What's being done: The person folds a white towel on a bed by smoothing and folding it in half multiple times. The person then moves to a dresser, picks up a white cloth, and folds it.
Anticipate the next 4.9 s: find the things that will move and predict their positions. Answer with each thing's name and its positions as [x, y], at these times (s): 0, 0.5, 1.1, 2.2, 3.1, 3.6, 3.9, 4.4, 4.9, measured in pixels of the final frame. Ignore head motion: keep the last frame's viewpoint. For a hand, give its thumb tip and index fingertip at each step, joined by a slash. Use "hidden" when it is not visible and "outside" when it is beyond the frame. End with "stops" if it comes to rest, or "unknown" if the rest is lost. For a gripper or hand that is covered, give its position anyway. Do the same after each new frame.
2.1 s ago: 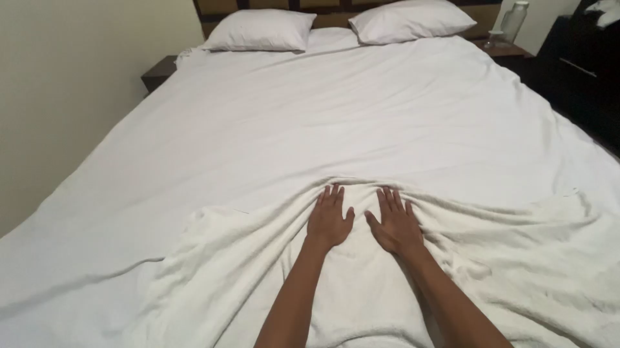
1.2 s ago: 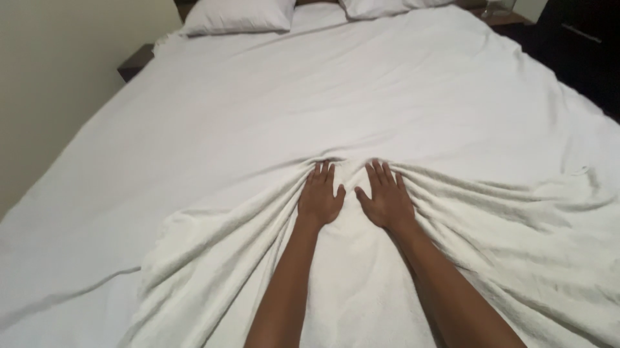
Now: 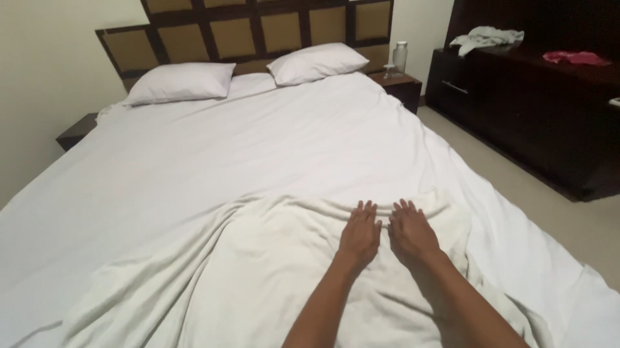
white towel: [310, 295] [307, 277] [302, 282] [314, 278] [307, 275] [295, 269] [287, 267] [288, 276] [276, 279]
left hand: [379, 222]/[373, 205] [383, 222]/[376, 206] [382, 222]/[373, 206] [389, 202]/[375, 184] [394, 214]/[381, 199] [408, 234]/[408, 220] [390, 233]/[390, 219] [380, 245]/[379, 226] [383, 257]/[384, 238]
right hand: [394, 222]/[399, 205] [388, 220]/[393, 205] [384, 222]/[393, 205] [388, 195]/[399, 177] [399, 243]/[410, 222] [406, 244]/[416, 225] [389, 241]/[401, 221] [382, 260]/[390, 236] [381, 268]/[391, 242]

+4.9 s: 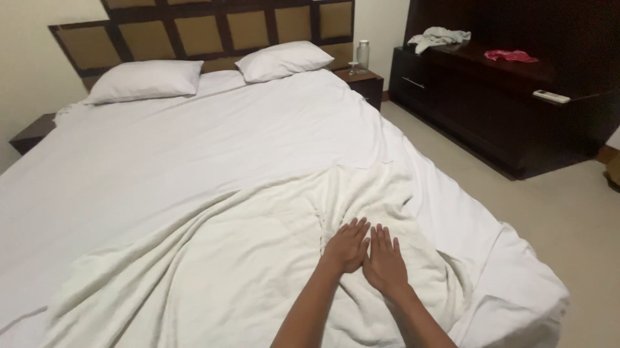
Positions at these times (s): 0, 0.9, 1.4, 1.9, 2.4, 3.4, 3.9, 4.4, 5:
white towel: [263, 268] [272, 263] [280, 259] [284, 255] [291, 256] [283, 266] [288, 250] stops
left hand: [367, 241]/[368, 224] [401, 235]/[400, 216] [443, 241]/[441, 223] [492, 261]/[484, 240] [425, 213]/[420, 194] [452, 229]/[442, 210] [486, 250]/[480, 230] [495, 264]/[492, 242] [504, 262]/[497, 237]
right hand: [366, 252]/[374, 227] [416, 240]/[421, 221] [451, 243]/[453, 231] [495, 263]/[502, 251] [440, 218]/[444, 206] [459, 231]/[463, 220] [494, 248]/[501, 236] [497, 253]/[500, 244] [510, 255]/[509, 247]

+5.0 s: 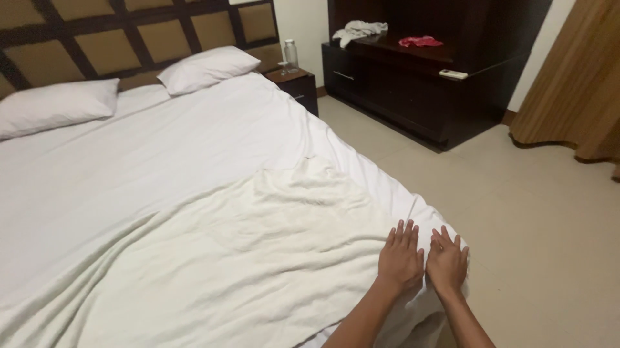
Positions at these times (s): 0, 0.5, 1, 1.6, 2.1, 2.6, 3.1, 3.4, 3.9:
white towel: [203, 278] [207, 281] [207, 266] [189, 261] [175, 260] [138, 288] [126, 311] [105, 312] [112, 301]
left hand: [422, 251]/[414, 227] [397, 259]/[392, 234] [169, 274]/[155, 255] [141, 312]/[131, 292] [134, 320]/[122, 299] outside outside outside outside
right hand: [430, 241]/[430, 233] [410, 241]/[416, 231] [208, 270]/[213, 249] [152, 311]/[159, 284] [143, 322]/[155, 288] [106, 340]/[123, 303] outside outside outside

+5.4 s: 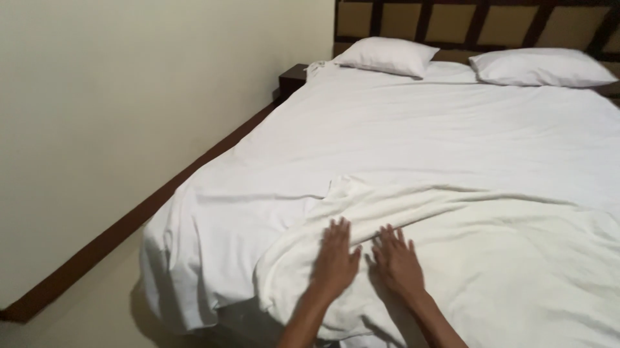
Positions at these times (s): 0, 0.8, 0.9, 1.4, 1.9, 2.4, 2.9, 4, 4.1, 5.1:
white towel: [475, 271] [480, 271] [477, 269] [485, 245] [478, 240] [471, 242] [464, 242] [468, 243] [469, 243] [456, 233]
left hand: [357, 245]/[342, 220] [373, 284]/[371, 260] [373, 285]/[370, 261] [389, 266]/[392, 249] [395, 242]/[394, 225] [390, 258]/[393, 238] [396, 257]/[397, 237] [403, 275]/[403, 254] [404, 275]/[404, 253] [370, 182]/[369, 170]
right hand: [375, 250]/[383, 228] [378, 288]/[393, 263] [380, 292]/[394, 266] [402, 273]/[399, 258] [404, 247]/[412, 230] [395, 251]/[405, 233] [401, 253]/[407, 233] [408, 277]/[422, 254] [409, 284]/[424, 259] [385, 196]/[390, 182]

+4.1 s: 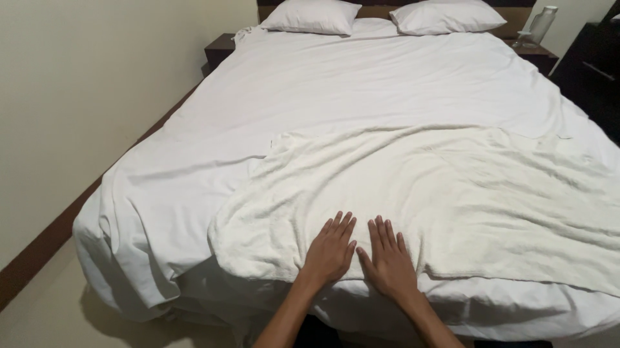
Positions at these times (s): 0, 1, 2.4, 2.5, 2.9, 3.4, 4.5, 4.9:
white towel: [416, 195] [403, 187] [396, 218] [397, 220] [414, 221] [414, 201] [389, 197] [378, 195]
left hand: [354, 242]/[352, 219] [308, 147]/[305, 134] [280, 152]/[274, 140] [280, 152]/[275, 139] [284, 158]/[280, 142] [328, 160]/[320, 145] [287, 142]/[278, 133] [277, 134]/[267, 125]
right hand: [360, 250]/[373, 221] [326, 160]/[331, 144] [284, 150]/[285, 134] [281, 148]/[283, 133] [306, 158]/[314, 141] [331, 164]/[342, 148] [296, 150]/[302, 140] [285, 137]/[293, 127]

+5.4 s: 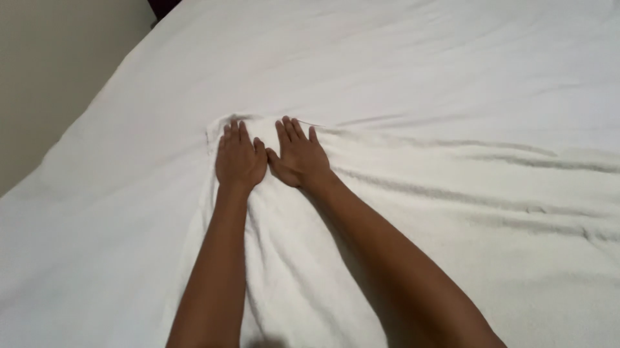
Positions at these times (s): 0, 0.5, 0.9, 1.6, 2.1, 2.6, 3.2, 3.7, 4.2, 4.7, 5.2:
white towel: [436, 266] [442, 273] [459, 259] [500, 266] [501, 257] [504, 257] [479, 265] [488, 277] [499, 279] [512, 264] [525, 271]
left hand: [258, 144]/[240, 128] [339, 148]/[323, 124] [455, 185]/[437, 161] [504, 195]/[487, 168] [497, 236]/[474, 202] [489, 239]/[465, 206] [481, 220]/[469, 194] [430, 213]/[417, 184] [490, 242]/[474, 209] [489, 243]/[471, 210] [543, 252]/[510, 212]
right hand: [269, 156]/[284, 128] [396, 171]/[406, 155] [469, 183]/[484, 160] [508, 191]/[523, 171] [521, 248]/[551, 220] [518, 255]/[546, 228] [489, 218]/[495, 197] [587, 242]/[607, 214] [516, 250]/[530, 222] [543, 267]/[563, 235] [554, 256]/[569, 222]

